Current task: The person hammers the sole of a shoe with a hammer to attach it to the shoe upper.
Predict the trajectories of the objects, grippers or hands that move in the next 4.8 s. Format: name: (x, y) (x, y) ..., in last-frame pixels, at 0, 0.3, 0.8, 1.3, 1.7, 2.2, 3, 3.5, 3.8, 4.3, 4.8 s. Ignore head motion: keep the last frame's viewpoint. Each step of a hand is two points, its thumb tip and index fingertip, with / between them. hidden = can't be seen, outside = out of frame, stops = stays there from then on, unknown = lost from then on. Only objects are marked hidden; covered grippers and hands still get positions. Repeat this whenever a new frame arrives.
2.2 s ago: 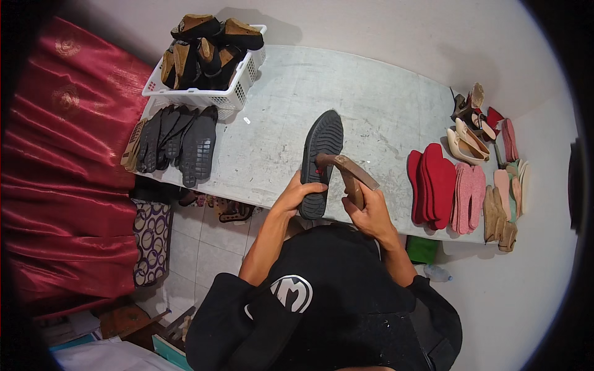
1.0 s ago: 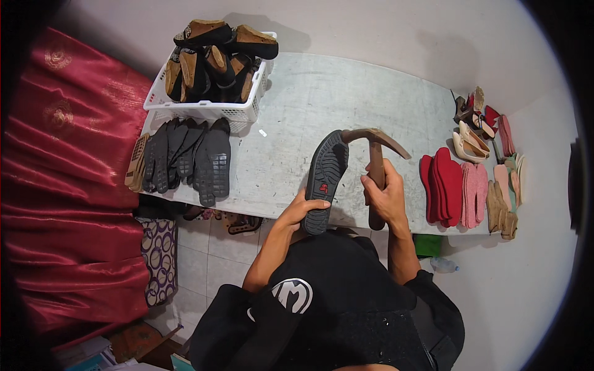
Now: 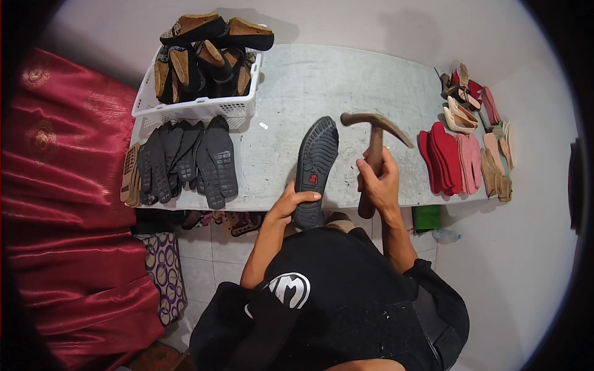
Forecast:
black shoe with ribbed sole: (315, 172) (314, 164) (312, 152) (306, 143) (306, 140) (305, 140) (299, 139) (302, 131) (303, 127) (311, 130) (320, 130)
hammer with wooden handle: (374, 153) (362, 168) (360, 177) (355, 177) (360, 172) (342, 173) (347, 174) (349, 168) (349, 177) (354, 186) (349, 190)
left hand: (317, 197)/(317, 180) (317, 188)/(317, 177) (317, 173)/(318, 167) (313, 167)/(313, 158) (314, 166)/(314, 152) (312, 165)/(312, 151) (302, 158)/(308, 152) (299, 137)/(310, 141) (302, 135)/(306, 136) (310, 140)/(315, 143) (320, 141)/(319, 142)
right hand: (359, 161)/(365, 159) (349, 174)/(356, 173) (345, 187)/(353, 184) (341, 188)/(348, 185) (344, 189)/(350, 180) (330, 185)/(335, 179) (337, 193)/(341, 184) (344, 186)/(346, 178) (342, 196)/(345, 188) (343, 202)/(348, 194) (340, 206)/(343, 193)

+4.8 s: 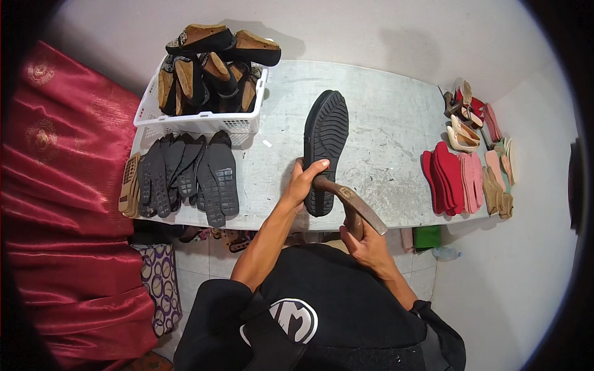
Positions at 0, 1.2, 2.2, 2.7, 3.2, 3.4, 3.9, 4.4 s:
black shoe with ribbed sole: (324, 151) (303, 154) (285, 141) (292, 144) (322, 150) (333, 157) (348, 155) (365, 151)
hammer with wooden handle: (353, 213) (353, 226) (353, 216) (348, 221) (364, 223) (367, 224) (391, 207) (417, 191)
left hand: (324, 163)/(323, 163) (304, 161)/(311, 163) (287, 145)/(295, 147) (295, 149)/(303, 153) (322, 158)/(324, 161) (335, 163)/(337, 165) (349, 161)/(352, 166) (367, 155)/(370, 160)
right hand: (343, 229)/(346, 216) (343, 242)/(345, 227) (342, 235)/(346, 227) (344, 239)/(343, 227) (358, 238)/(359, 225) (363, 238)/(363, 223) (387, 223)/(386, 199) (410, 204)/(412, 197)

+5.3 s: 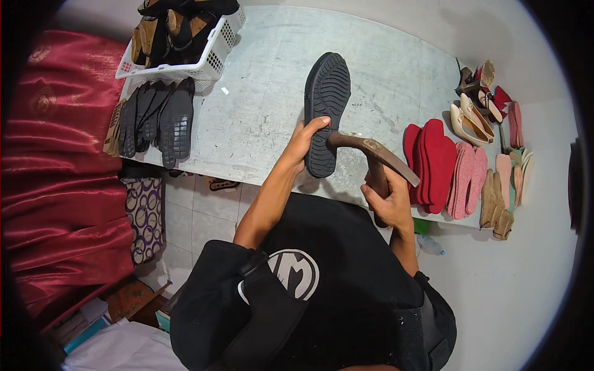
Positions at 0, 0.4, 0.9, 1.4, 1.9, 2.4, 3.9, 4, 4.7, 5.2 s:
black shoe with ribbed sole: (325, 113) (319, 112) (300, 104) (288, 105) (300, 111) (309, 118) (336, 148) stops
hammer with wooden handle: (375, 171) (353, 178) (333, 188) (335, 196) (359, 191) (367, 182) (397, 157) (396, 156) (388, 151) (373, 159)
left hand: (325, 117)/(331, 123) (318, 115)/(323, 120) (301, 108)/(309, 114) (286, 108)/(298, 113) (299, 117)/(310, 121) (305, 124)/(316, 128) (332, 159)/(339, 158) (333, 161)/(339, 154) (337, 159)/(341, 152) (335, 152)/(341, 159)
right hand: (365, 187)/(370, 181) (349, 198)/(349, 181) (331, 208)/(335, 196) (329, 213)/(330, 199) (347, 213)/(350, 196) (354, 202)/(358, 192) (382, 170)/(390, 167) (383, 168)/(390, 166) (376, 163)/(382, 153) (363, 176)/(368, 154)

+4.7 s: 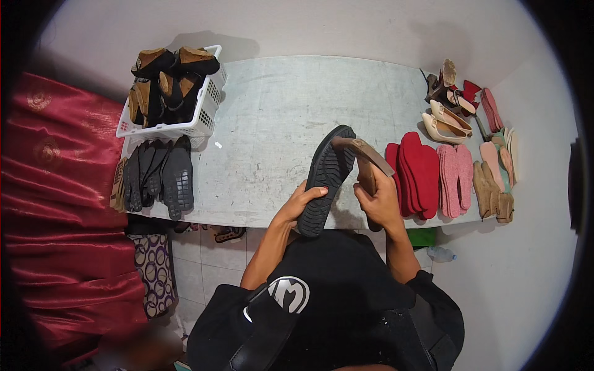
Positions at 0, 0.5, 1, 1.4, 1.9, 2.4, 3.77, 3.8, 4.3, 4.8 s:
black shoe with ribbed sole: (326, 180) (324, 178) (316, 174) (316, 173) (316, 178) (320, 178) (319, 171) (318, 170) (312, 164) (304, 151)
hammer with wooden handle: (366, 172) (354, 181) (356, 185) (358, 188) (366, 177) (369, 170) (357, 174) (359, 172) (359, 175) (340, 182)
left hand: (324, 190)/(328, 184) (322, 184)/(329, 190) (317, 180)/(324, 184) (315, 180)/(322, 182) (313, 185)/(323, 188) (319, 186)/(327, 189) (319, 179)/(323, 176) (318, 179)/(322, 176) (310, 173)/(317, 171) (304, 153)/(310, 162)
right hand: (358, 185)/(361, 175) (348, 198)/(348, 178) (350, 203)/(351, 188) (352, 205)/(354, 192) (359, 189)/(362, 185) (363, 183)/(367, 177) (349, 185)/(352, 180) (351, 184)/(355, 181) (350, 187)/(354, 183) (335, 196)/(336, 183)

